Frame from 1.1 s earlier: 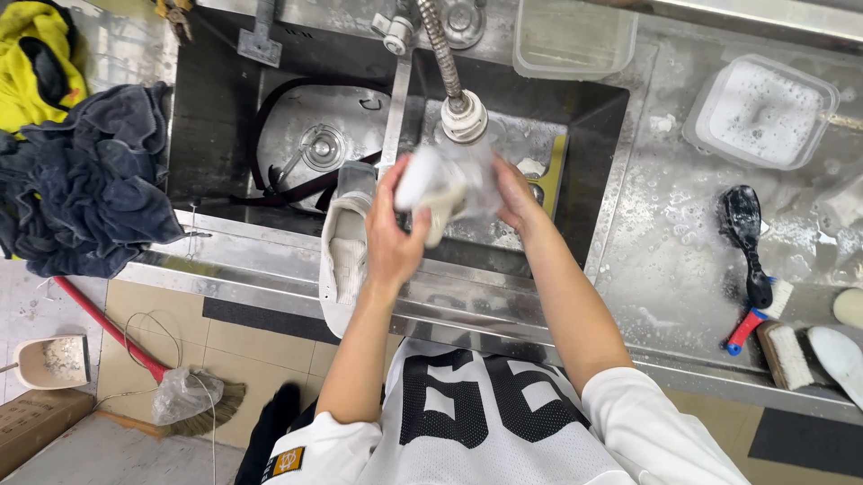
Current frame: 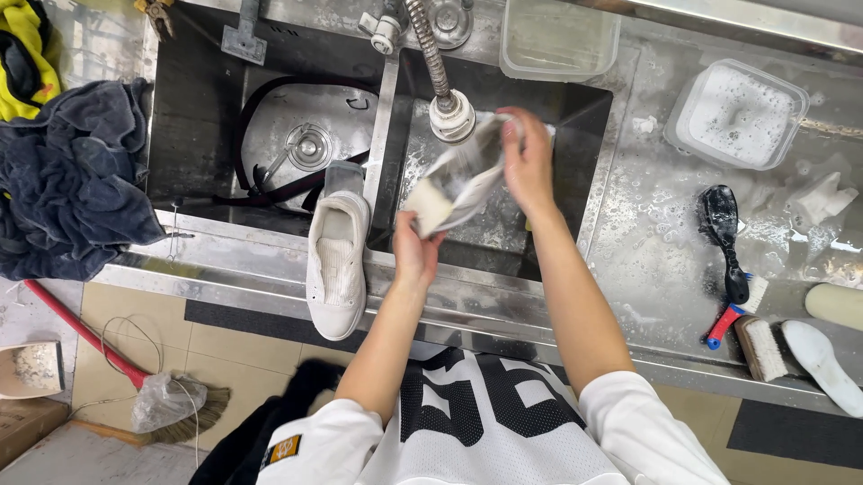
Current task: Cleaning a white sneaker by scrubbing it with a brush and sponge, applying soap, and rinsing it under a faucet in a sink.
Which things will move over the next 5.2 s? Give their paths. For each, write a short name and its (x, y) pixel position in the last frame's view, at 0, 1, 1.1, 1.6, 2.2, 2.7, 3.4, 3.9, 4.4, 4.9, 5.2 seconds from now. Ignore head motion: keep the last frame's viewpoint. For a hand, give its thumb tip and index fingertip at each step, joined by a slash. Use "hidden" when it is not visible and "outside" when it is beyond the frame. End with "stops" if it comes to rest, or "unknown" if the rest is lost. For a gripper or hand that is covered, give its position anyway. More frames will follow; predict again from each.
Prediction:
white sneaker: (461, 178) (457, 174) (461, 170) (442, 166) (492, 184) (484, 181) (476, 199) (542, 212) (517, 217) (523, 215) (524, 216)
left hand: (416, 209)/(418, 208) (413, 201)/(396, 194) (421, 197)/(400, 188) (414, 186)/(372, 157) (497, 163)/(462, 159) (498, 161)/(439, 133) (460, 204)/(453, 201) (398, 59)/(375, 16) (480, 202)/(494, 202) (488, 188)/(505, 217) (489, 185)/(491, 232)
right hand: (507, 121)/(498, 108) (511, 119)/(500, 110) (529, 119)/(514, 107) (503, 144)/(488, 138) (539, 172)/(533, 175) (530, 179)/(514, 195) (461, 226)/(512, 165) (513, 243)/(570, 196) (499, 228)/(535, 176) (513, 223)/(548, 168) (515, 227)/(547, 171)

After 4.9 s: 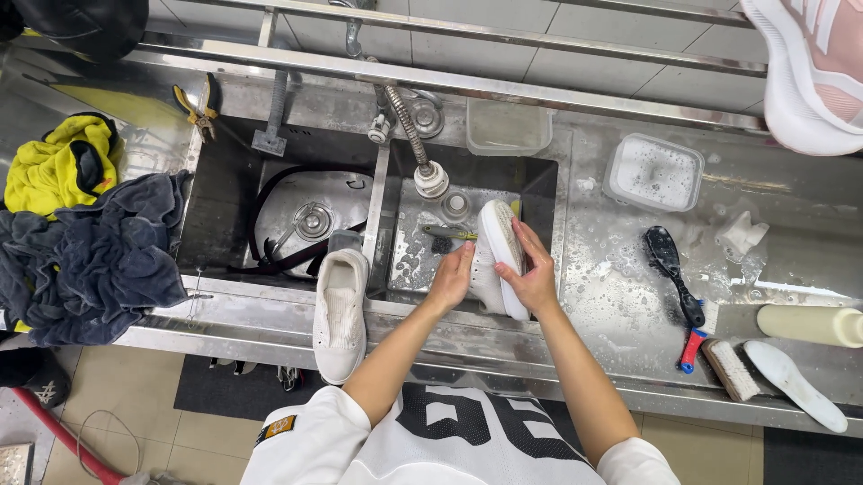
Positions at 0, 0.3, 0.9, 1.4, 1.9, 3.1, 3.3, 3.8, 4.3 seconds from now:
white sneaker: (499, 259) (500, 260) (502, 252) (509, 272) (484, 254) (506, 275) (506, 290) (536, 302) (708, 47)
left hand: (468, 237)/(485, 263) (469, 238)/(475, 277) (484, 258)/(484, 250) (486, 254)/(495, 258) (455, 224)/(469, 228) (438, 218)/(458, 231) (439, 217)/(464, 241) (491, 221)/(500, 213) (445, 268)/(436, 250)
right hand: (491, 265)/(514, 220) (492, 268)/(513, 222) (511, 228)/(538, 204) (529, 293)/(474, 272) (475, 282)/(503, 225) (512, 307)/(563, 252) (521, 321)/(556, 281) (543, 352)/(583, 320) (658, 129)/(810, 84)

